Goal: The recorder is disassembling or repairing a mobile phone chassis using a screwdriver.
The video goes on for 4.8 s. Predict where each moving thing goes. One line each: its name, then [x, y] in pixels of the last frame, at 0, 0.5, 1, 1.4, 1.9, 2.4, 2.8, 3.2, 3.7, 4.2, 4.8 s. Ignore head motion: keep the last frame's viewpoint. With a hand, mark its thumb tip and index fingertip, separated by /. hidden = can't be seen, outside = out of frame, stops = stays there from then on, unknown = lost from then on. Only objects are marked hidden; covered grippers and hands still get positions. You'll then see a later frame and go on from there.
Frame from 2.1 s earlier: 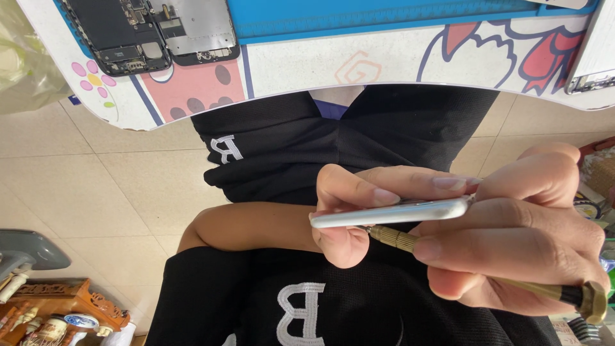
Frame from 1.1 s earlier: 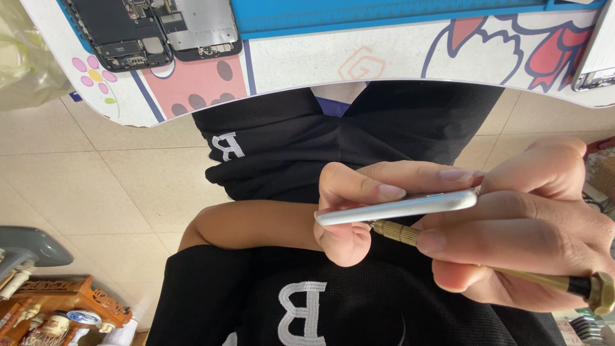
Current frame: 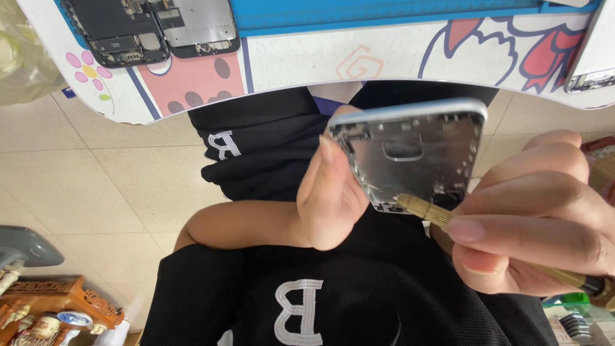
silver phone back housing: [408, 156] outside outside outside stops
brass precision screwdriver: [504, 248] [502, 74] [477, 40] [485, 104] [483, 125] [493, 135] [492, 145] [487, 144] [488, 141] [487, 135] [483, 134]
left hand: [327, 143]/[385, 121] outside outside [404, 116]/[401, 70] [393, 141]/[383, 120] [386, 141]/[369, 136] [383, 139]/[370, 134] [380, 146]/[367, 137] [381, 140]/[373, 132] [387, 141]/[370, 128] [386, 139]/[375, 131]
right hand: [433, 250]/[465, 236] [498, 74]/[505, 53] [475, 35]/[475, 22] [507, 99]/[473, 98] [498, 121]/[474, 113] [518, 131]/[486, 126] [518, 157]/[486, 130] [507, 148]/[476, 129] [505, 141]/[478, 126] [513, 131]/[481, 126] [502, 132]/[473, 120]

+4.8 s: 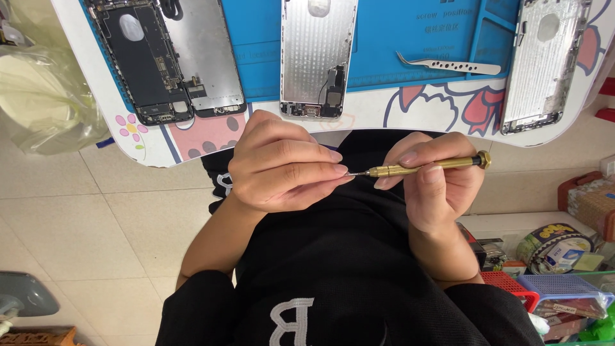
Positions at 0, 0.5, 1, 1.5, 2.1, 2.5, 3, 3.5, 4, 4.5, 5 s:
silver phone back housing: [317, 41] [317, 41] [323, 31] [341, 37] [349, 199] [345, 208] [336, 206] [332, 202] [334, 207] [332, 212] [344, 210]
brass precision screwdriver: [421, 167] [418, 159] [434, 142] [453, 135] [464, 225] [432, 243] [420, 238] [412, 237] [412, 242] [412, 245] [439, 252]
left hand: [351, 174]/[340, 168] [315, 146]/[281, 100] [358, 71]/outside [348, 83]/outside [333, 156]/[359, 132] [337, 176]/[361, 136] [333, 182]/[345, 131] [324, 174]/[347, 134] [326, 177]/[348, 138] [327, 185]/[345, 140] [330, 184]/[353, 135]
right hand: [431, 165]/[415, 157] [430, 156]/[417, 149] [439, 142]/[440, 134] [458, 134]/[459, 126] [468, 227]/[481, 210] [421, 228]/[429, 216] [413, 236]/[415, 219] [404, 239]/[410, 220] [402, 239]/[404, 224] [407, 264]/[392, 245] [437, 252]/[442, 242]

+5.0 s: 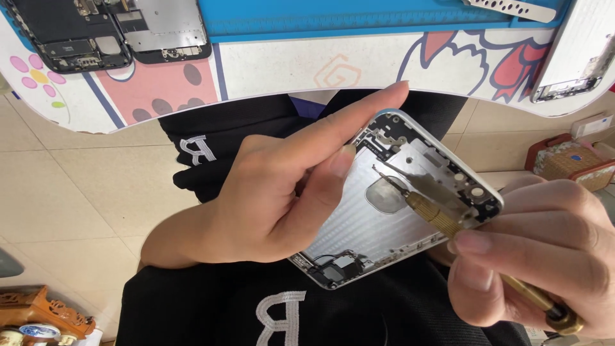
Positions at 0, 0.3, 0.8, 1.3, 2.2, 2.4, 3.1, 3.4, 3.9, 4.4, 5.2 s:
silver phone back housing: [375, 206] [393, 191] [315, 60] [325, 63] [327, 61] [328, 62] [328, 56] [327, 57] [328, 67] stops
brass precision screwdriver: [471, 245] [511, 239] [481, 74] outside outside outside outside outside outside outside outside
left hand: [343, 156]/[385, 85] [358, 149]/[379, 75] outside outside outside outside outside outside [297, 2]/outside stops
right hand: [465, 243]/[481, 235] [581, 239]/[555, 222] outside outside outside outside outside outside outside outside outside

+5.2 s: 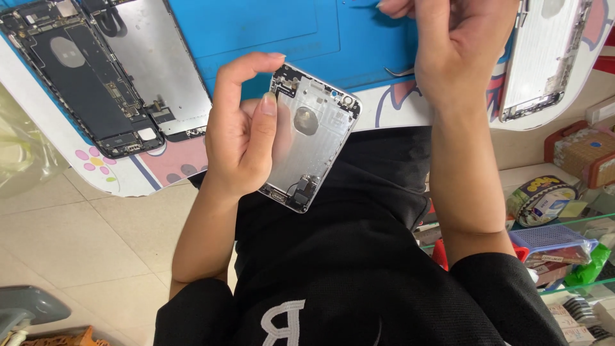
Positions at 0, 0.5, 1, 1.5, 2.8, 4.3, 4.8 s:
silver phone back housing: [299, 140] [299, 140] [297, 140] [298, 138] [298, 136] [300, 120] [303, 116]
brass precision screwdriver: [381, 3] hidden hidden hidden [417, 28] [354, 108] [345, 98]
right hand: outside outside outside/[401, 4] outside/[409, 0] [390, 21]/[418, 13] [340, 103]/[346, 89] [332, 94]/[341, 86]

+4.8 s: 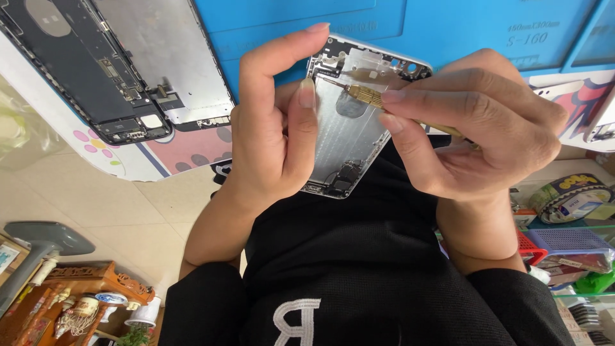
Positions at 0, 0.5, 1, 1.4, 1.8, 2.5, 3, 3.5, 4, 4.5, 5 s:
silver phone back housing: [344, 121] [343, 121] [343, 119] [342, 120] [337, 129] [310, 161] [302, 157] [297, 158] [295, 150] [294, 149] [307, 157]
brass precision screwdriver: [404, 111] [400, 109] [399, 110] [393, 103] [383, 105] [331, 124] [284, 134] [282, 138] [280, 142] [282, 131] [310, 155]
left hand: [302, 88]/[298, 54] [305, 86]/[297, 49] [307, 89]/[299, 53] [307, 86]/[301, 48] [297, 89]/[295, 51] [272, 103]/[270, 78] [270, 104]/[272, 60] [265, 100]/[263, 54] [265, 92]/[259, 48] [264, 91]/[260, 54] [273, 89]/[276, 52]
right hand: [386, 100]/[402, 96] [386, 100]/[400, 93] [386, 103]/[397, 93] [376, 112]/[395, 98] [364, 123]/[381, 90] [358, 166]/[384, 158] [332, 146]/[342, 154] unknown

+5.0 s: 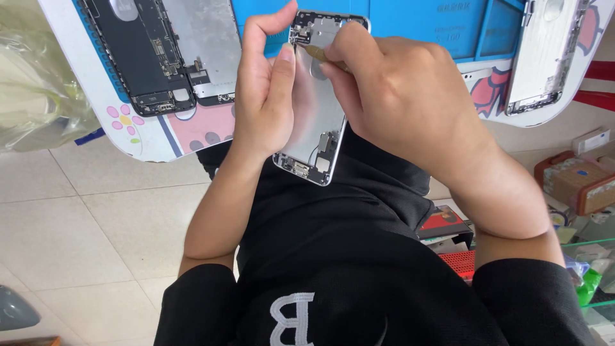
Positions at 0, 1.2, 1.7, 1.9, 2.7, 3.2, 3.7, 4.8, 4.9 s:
silver phone back housing: [315, 98] [330, 81] [351, 34] [354, 28] [378, 8] stops
brass precision screwdriver: [327, 58] [458, 55] outside outside outside outside outside outside outside
left hand: [287, 50]/[291, 21] [291, 30]/outside outside outside outside [405, 18]/outside [400, 17]/[401, 0] [409, 19]/[392, 10] [408, 20]/[391, 11]
right hand: [326, 66]/[348, 64] [431, 43]/[438, 29] outside outside outside outside outside outside outside

